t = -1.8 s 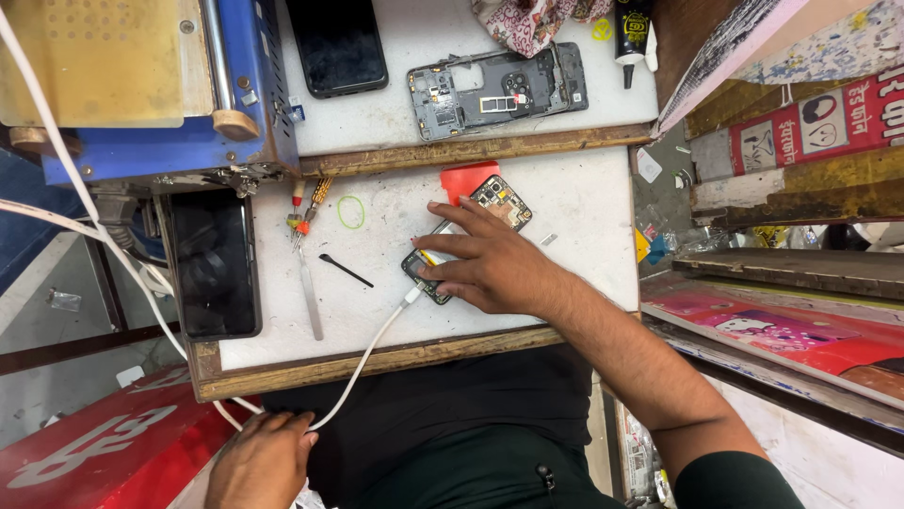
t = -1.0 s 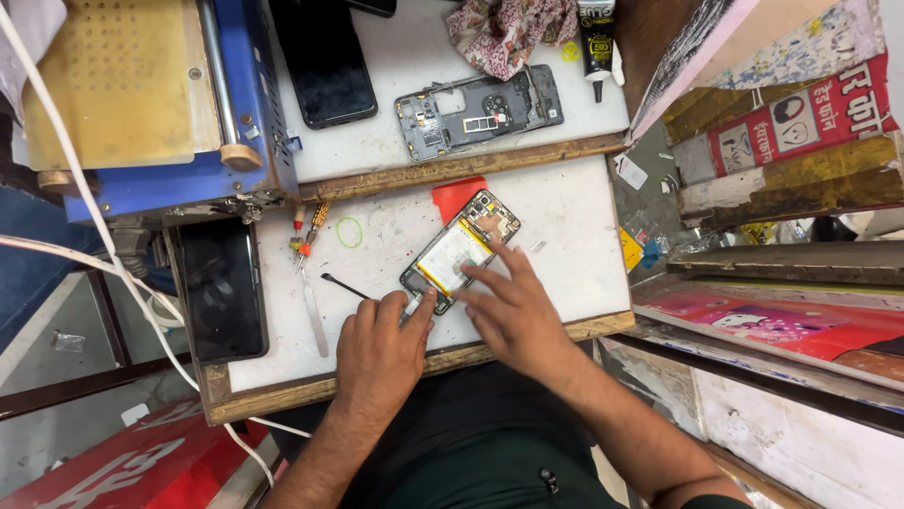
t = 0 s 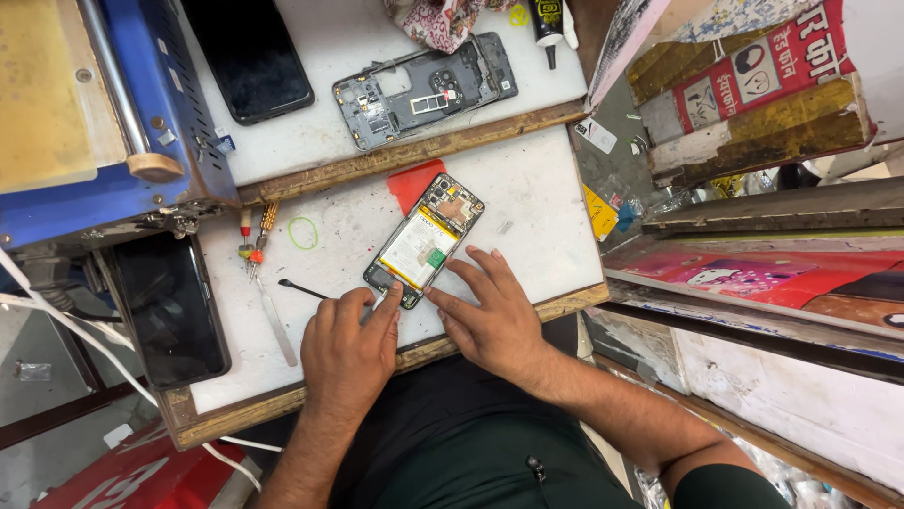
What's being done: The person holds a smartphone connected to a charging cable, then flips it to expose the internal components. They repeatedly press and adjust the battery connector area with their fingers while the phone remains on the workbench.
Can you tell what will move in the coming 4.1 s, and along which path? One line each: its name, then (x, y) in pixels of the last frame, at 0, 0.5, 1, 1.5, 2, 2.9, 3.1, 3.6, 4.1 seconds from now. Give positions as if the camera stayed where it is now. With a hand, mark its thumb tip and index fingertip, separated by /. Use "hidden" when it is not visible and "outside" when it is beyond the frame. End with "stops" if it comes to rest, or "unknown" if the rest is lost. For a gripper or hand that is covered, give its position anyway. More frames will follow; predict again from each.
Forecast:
white charging cable: (153, 400) (152, 397) (156, 404) (136, 397) (145, 419) (144, 409) (152, 407) (141, 399) (141, 399)
left hand: (396, 317)/(398, 283) (387, 324)/(400, 291) (395, 318)/(379, 305) (391, 317)/(378, 301) (401, 307)/(390, 296) (348, 338)/(333, 329) (397, 376)/(385, 369) (399, 323)/(376, 282) (428, 327)/(395, 284)
right hand: (445, 318)/(429, 291) (433, 330)/(421, 299) (431, 333)/(422, 301) (445, 302)/(409, 280) (434, 310)/(417, 284) (494, 242)/(482, 230) (493, 242)/(481, 232) (503, 238)/(504, 206) (482, 243)/(479, 203)

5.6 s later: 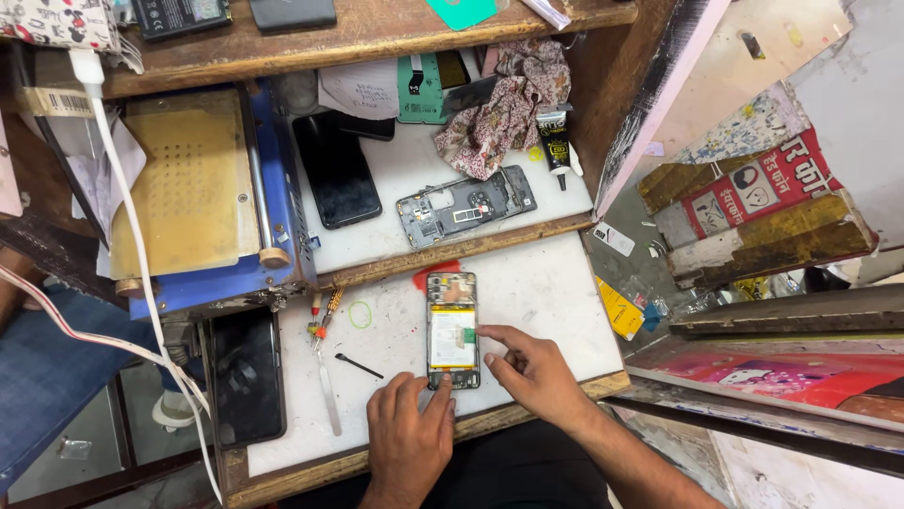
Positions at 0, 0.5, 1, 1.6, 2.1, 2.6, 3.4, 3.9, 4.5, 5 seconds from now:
white charging cable: (203, 450) (203, 450) (203, 450) (203, 450) (203, 450) (203, 450) (202, 458) (203, 462) (219, 461) (224, 471)
left hand: (451, 406)/(445, 378) (450, 404)/(443, 379) (442, 411)/(437, 387) (449, 407)/(444, 382) (442, 401)/(439, 376) (442, 402)/(438, 380) (443, 503)/(451, 471) (399, 499)/(404, 462) (443, 434)/(434, 430) (449, 430)/(437, 428)
right hand: (488, 359)/(478, 330) (540, 313)/(534, 296) (532, 329)/(532, 312) (491, 328)/(468, 310) (499, 239)/(493, 226) (463, 291)/(454, 276) (461, 304)/(447, 278) (463, 308)/(448, 281) (465, 317)/(447, 281) (474, 384)/(429, 296)

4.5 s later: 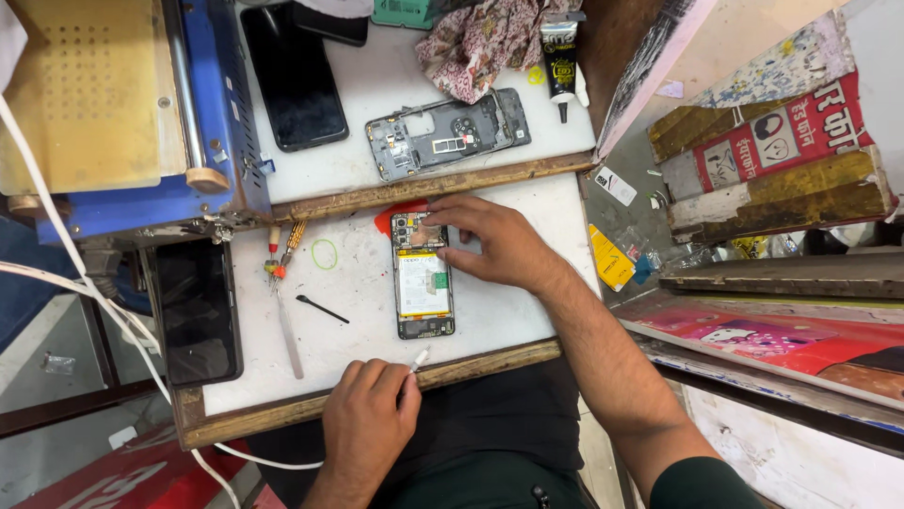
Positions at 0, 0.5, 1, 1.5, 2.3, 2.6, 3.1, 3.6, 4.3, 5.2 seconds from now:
left hand: (413, 378)/(404, 373) (420, 374)/(409, 371) (411, 376)/(401, 373) (396, 350)/(408, 357) (395, 356)/(389, 345) (400, 356)/(392, 347) (407, 356)/(399, 350) (412, 353)/(401, 354) (423, 342)/(410, 307) (440, 357)/(420, 305)
right hand: (444, 260)/(426, 221) (449, 331)/(405, 237) (447, 331)/(409, 237) (432, 253)/(437, 211) (426, 321)/(438, 232) (429, 318)/(444, 228) (432, 317)/(445, 229) (429, 318)/(440, 234) (432, 307)/(446, 224) (451, 263)/(450, 230)

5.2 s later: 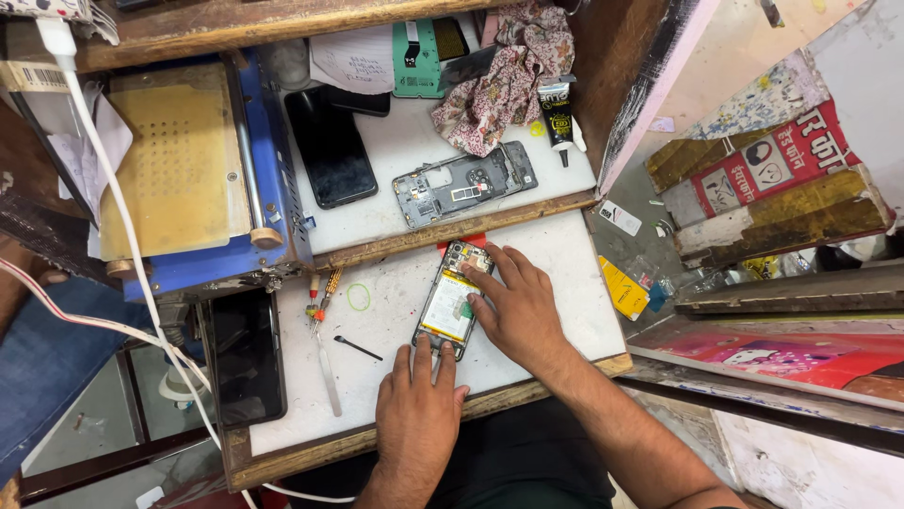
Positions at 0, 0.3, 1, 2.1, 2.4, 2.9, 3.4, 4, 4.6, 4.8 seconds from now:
left hand: (467, 392)/(445, 342) (467, 391)/(444, 342) (470, 402)/(447, 346) (462, 402)/(448, 357) (461, 402)/(438, 353) (474, 411)/(451, 359) (471, 408)/(447, 358) (461, 405)/(446, 358) (454, 388)/(437, 351) (455, 384)/(438, 348)
right hand: (472, 300)/(469, 269) (475, 295)/(469, 266) (497, 281)/(486, 267) (470, 364)/(446, 330) (479, 361)/(464, 336) (477, 365)/(467, 342) (476, 363)/(468, 337) (476, 369)/(470, 351) (480, 319)/(476, 279) (461, 315)/(458, 276)

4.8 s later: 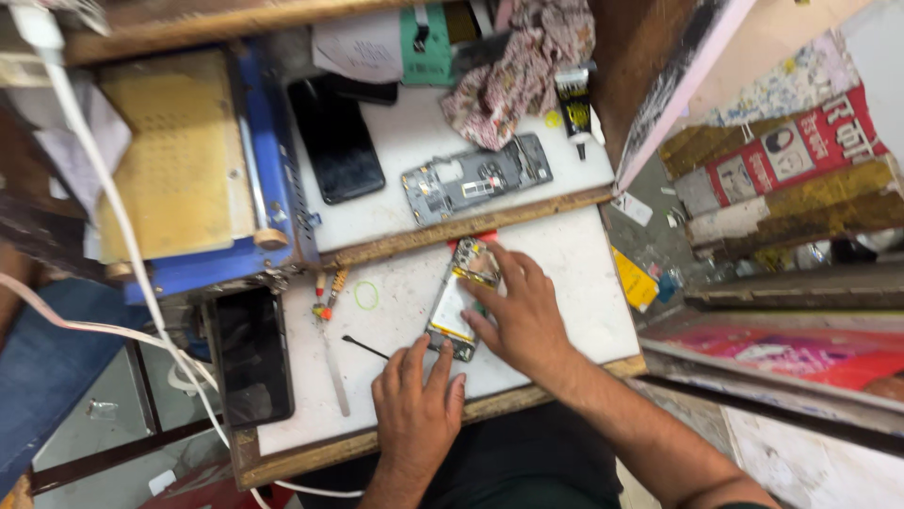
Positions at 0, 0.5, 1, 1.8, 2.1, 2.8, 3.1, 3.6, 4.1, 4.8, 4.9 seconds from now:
left hand: (462, 380)/(445, 343) (458, 377)/(444, 344) (447, 363)/(441, 341) (447, 365)/(442, 346) (448, 365)/(441, 344) (407, 361)/(416, 327) (413, 359)/(426, 326) (413, 365)/(422, 329) (438, 380)/(427, 347) (460, 387)/(447, 347) (460, 388)/(447, 348)
right hand: (468, 311)/(466, 272) (480, 307)/(486, 257) (479, 303)/(482, 259) (559, 268)/(494, 244) (549, 267)/(487, 252) (524, 276)/(476, 266) (524, 273)/(477, 261) (525, 271)/(479, 257) (557, 261)/(532, 245) (507, 290)/(494, 277) (501, 297)/(497, 269)

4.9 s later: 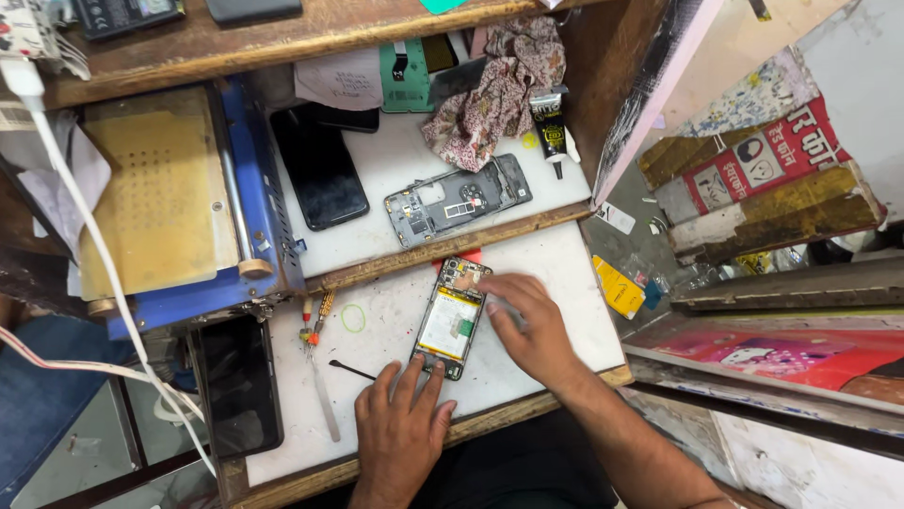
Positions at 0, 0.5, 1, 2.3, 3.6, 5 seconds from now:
left hand: (452, 407)/(437, 367) (453, 403)/(440, 367) (452, 399)/(441, 365) (425, 394)/(434, 358) stops
right hand: (489, 313)/(484, 286) (470, 334)/(472, 284) (460, 355)/(453, 316) (488, 336)/(482, 307) (467, 384)/(450, 358) (474, 375)/(458, 361)

